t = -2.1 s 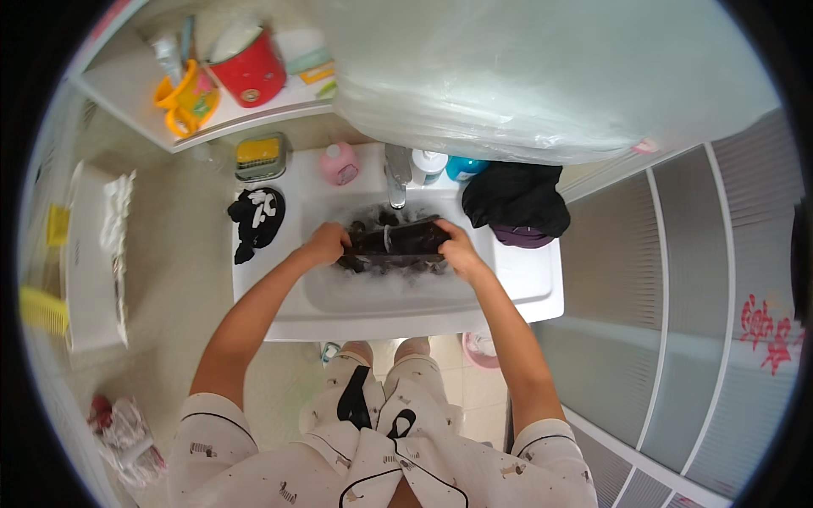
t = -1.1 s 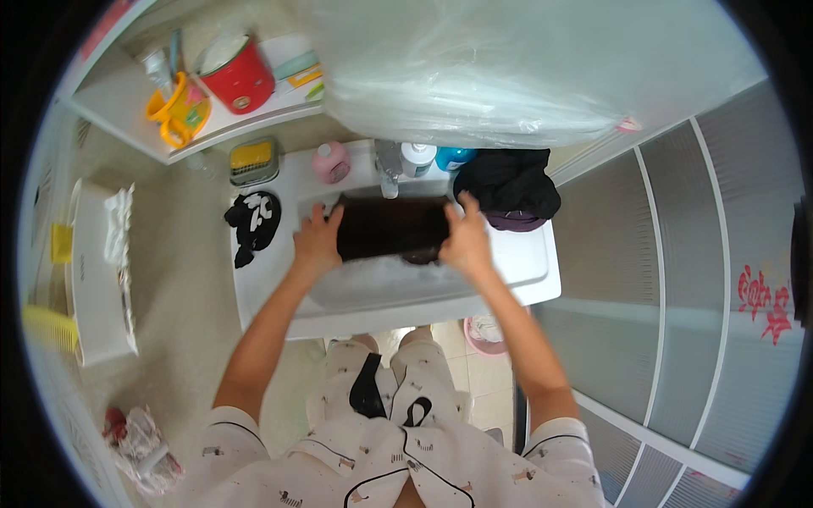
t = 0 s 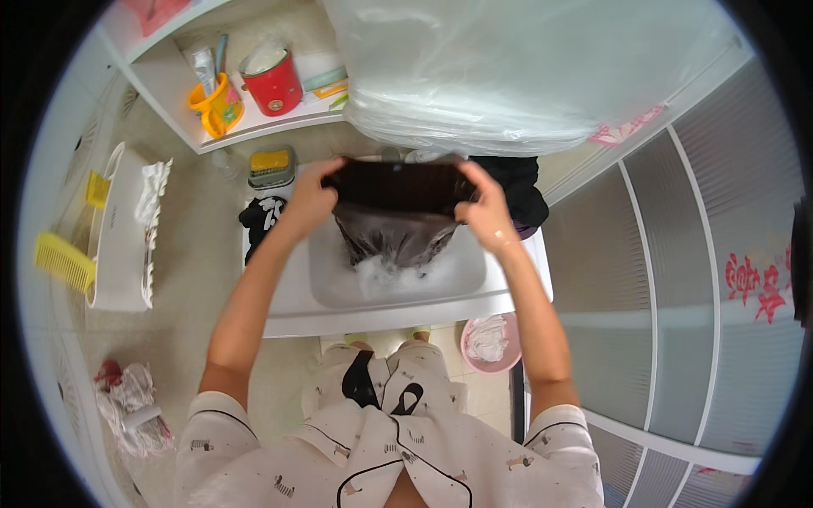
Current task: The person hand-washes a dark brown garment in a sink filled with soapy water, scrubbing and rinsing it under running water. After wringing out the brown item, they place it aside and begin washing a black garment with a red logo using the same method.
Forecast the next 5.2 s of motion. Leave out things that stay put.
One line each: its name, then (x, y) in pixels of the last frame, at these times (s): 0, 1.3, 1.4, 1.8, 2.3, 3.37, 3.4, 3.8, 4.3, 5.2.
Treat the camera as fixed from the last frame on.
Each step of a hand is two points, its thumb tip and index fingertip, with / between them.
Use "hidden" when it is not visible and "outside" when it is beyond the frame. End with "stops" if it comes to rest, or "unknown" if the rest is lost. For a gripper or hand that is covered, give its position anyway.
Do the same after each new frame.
dark brown garment: (396, 207) (382, 258) (369, 252) (394, 253) (380, 254) (374, 253) (373, 251) (378, 247) (383, 261) (381, 272)
left hand: (326, 192)/(342, 162) (398, 252)/(412, 265) (380, 247)/(401, 249) (386, 249)/(400, 248) (386, 252)/(393, 266) (385, 250)/(394, 257) (385, 249)/(396, 256) (366, 250)/(377, 252) (399, 254)/(404, 259) (376, 252)/(391, 256)
right hand: (457, 211)/(451, 168) (411, 254)/(439, 254) (382, 269)/(402, 251) (410, 247)/(422, 246) (417, 263)/(438, 251) (406, 266)/(421, 259) (403, 263)/(418, 255) (373, 257)/(384, 255) (405, 249)/(431, 239) (391, 255)/(404, 237)

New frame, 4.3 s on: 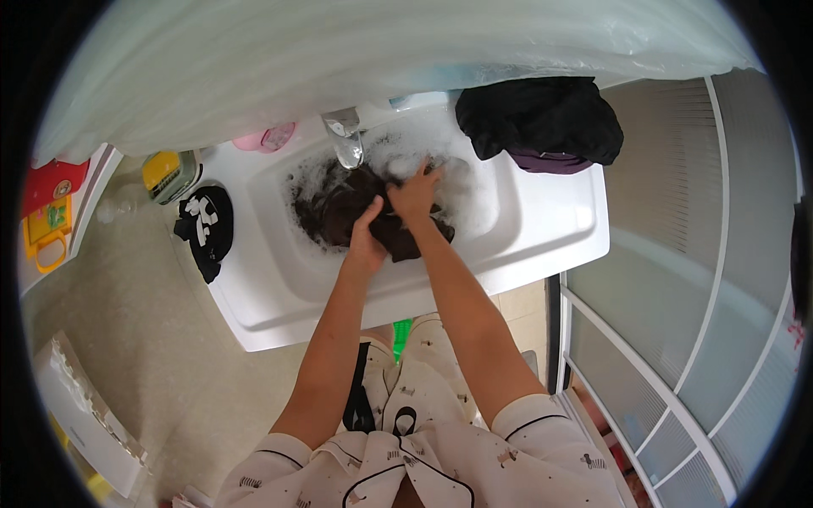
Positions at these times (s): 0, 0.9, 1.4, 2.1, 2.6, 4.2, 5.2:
dark brown garment: (362, 210) (364, 225) (354, 210) (338, 232) (359, 219) (353, 227) (383, 182)
left hand: (379, 199)/(391, 197) (345, 211)/(370, 202) (343, 211)/(356, 202) (296, 210)/(308, 195) (318, 205)/(316, 200) (325, 188)/(336, 187) (381, 212)/(350, 171)
right hand: (388, 181)/(424, 156) (372, 192)/(384, 159) (343, 216)/(361, 208) (309, 271)/(313, 239) (362, 173)/(382, 162) (330, 209)/(336, 204) (377, 178)/(385, 152)

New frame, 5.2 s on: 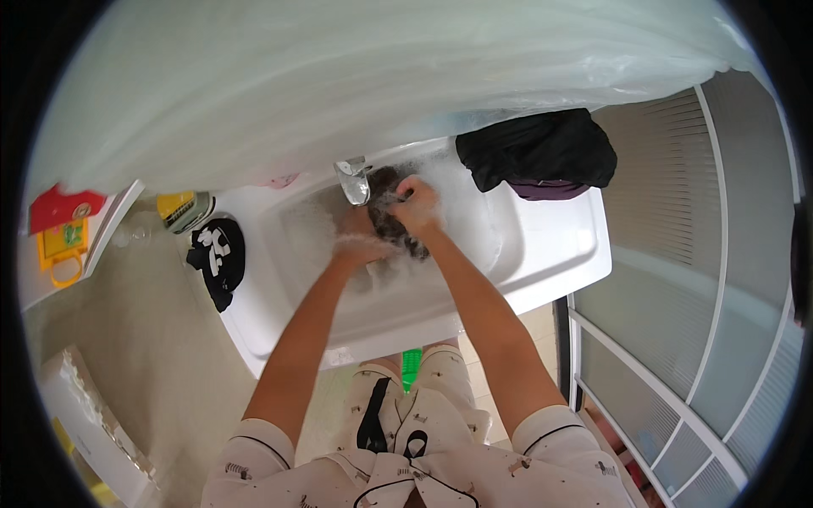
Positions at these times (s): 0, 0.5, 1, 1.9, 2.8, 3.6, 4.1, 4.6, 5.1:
dark brown garment: (394, 213) (375, 247) (380, 241) (344, 258) (369, 241) (372, 235) outside (345, 291) (399, 223)
left hand: (392, 243)/(361, 202) (338, 291)/(310, 263) (370, 239)/(348, 228) (337, 344)/(323, 346) (334, 274)/(333, 246) (311, 250)/(313, 221) unknown
right hand: (388, 210)/(395, 184) (451, 268)/(448, 257) (389, 233)/(400, 216) (383, 256)/(401, 231) (423, 259)/(414, 214) (421, 239)/(406, 195) unknown

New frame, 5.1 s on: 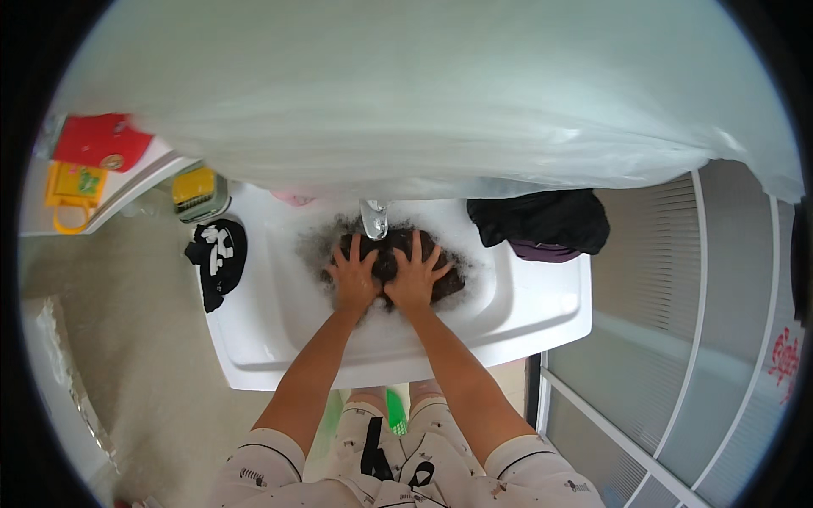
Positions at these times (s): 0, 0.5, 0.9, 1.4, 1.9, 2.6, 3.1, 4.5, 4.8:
dark brown garment: (391, 260) (373, 262) (343, 350) (296, 341) (443, 302) (377, 337) (423, 314) (388, 293) (379, 301)
left hand: (369, 280)/(365, 255) (351, 284)/(356, 262) (333, 310)/(334, 246) (388, 300)/(328, 240) (447, 281)/(452, 235) (329, 261)/(383, 286) (384, 266)/(400, 265) (422, 297)/(430, 289) (452, 345)/(454, 332)
right hand: (390, 283)/(390, 252) (386, 280)/(387, 251) (330, 301)/(327, 275) unknown

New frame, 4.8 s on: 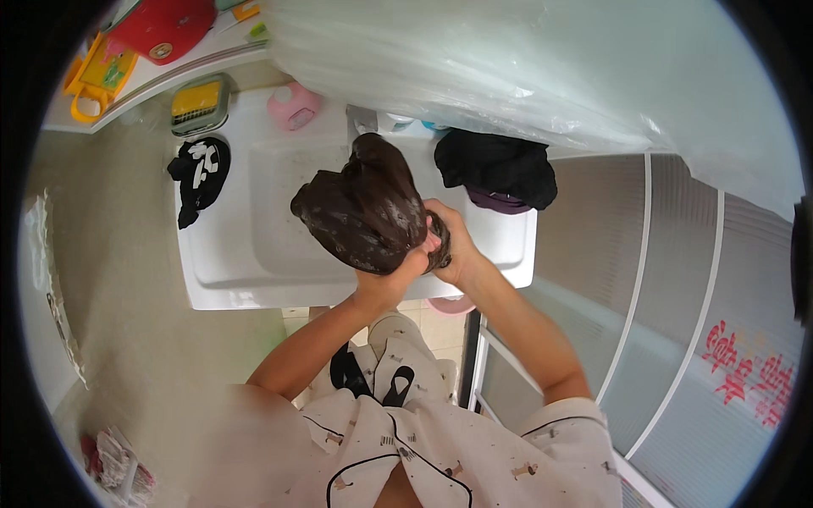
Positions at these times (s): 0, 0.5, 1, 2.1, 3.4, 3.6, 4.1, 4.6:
dark brown garment: (368, 210) (399, 223) (389, 233) (358, 267) (357, 270) (345, 262) (339, 258) (343, 225)
left hand: (423, 249)/(427, 238) (421, 273)/(430, 261) (380, 192)/(379, 198) (405, 251)/(392, 259) (394, 241)/(385, 238) (384, 232)/(372, 230) (362, 210)/(362, 202) (264, 214)/(271, 182)
right hand: (423, 197)/(429, 219) (385, 248)/(396, 265) (444, 226)/(409, 220) (367, 211)/(378, 184) (371, 174)/(373, 172) (361, 168)/(367, 163) (391, 187)/(417, 162) (400, 256)/(393, 186)

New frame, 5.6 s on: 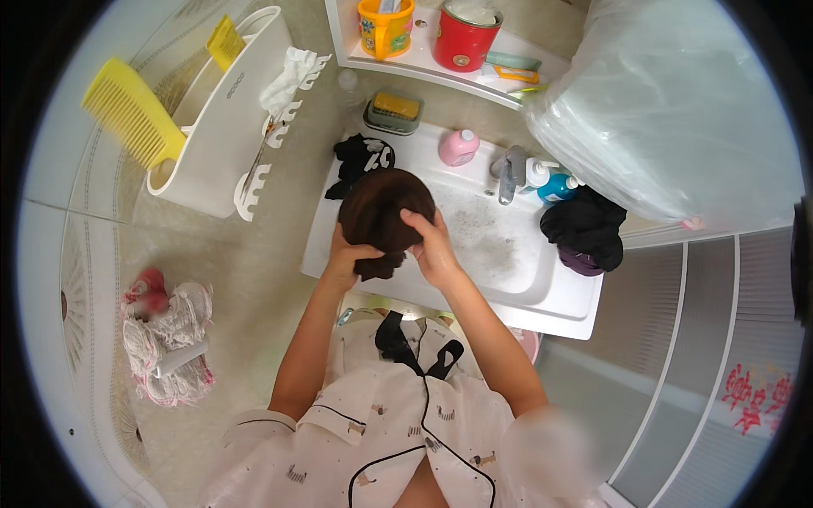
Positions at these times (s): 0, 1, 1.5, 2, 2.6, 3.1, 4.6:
dark brown garment: (384, 218) (348, 219) stops
black garment with red logo: (582, 229) (582, 229) (595, 237) (580, 257) (514, 259) (465, 242) (550, 238)
left hand: (380, 253)/(368, 205) (487, 247)/(499, 241) (567, 242)/(587, 214) (556, 243)/(552, 231) (430, 242)/(434, 232) (439, 268)/(450, 239) (443, 262)/(451, 233)
right hand: (411, 208)/(410, 198) (541, 260)/(548, 260) (558, 260)/(566, 267) (574, 267)/(567, 274) (537, 286)/(550, 259) (473, 262)/(479, 247) (611, 222)/(616, 209)

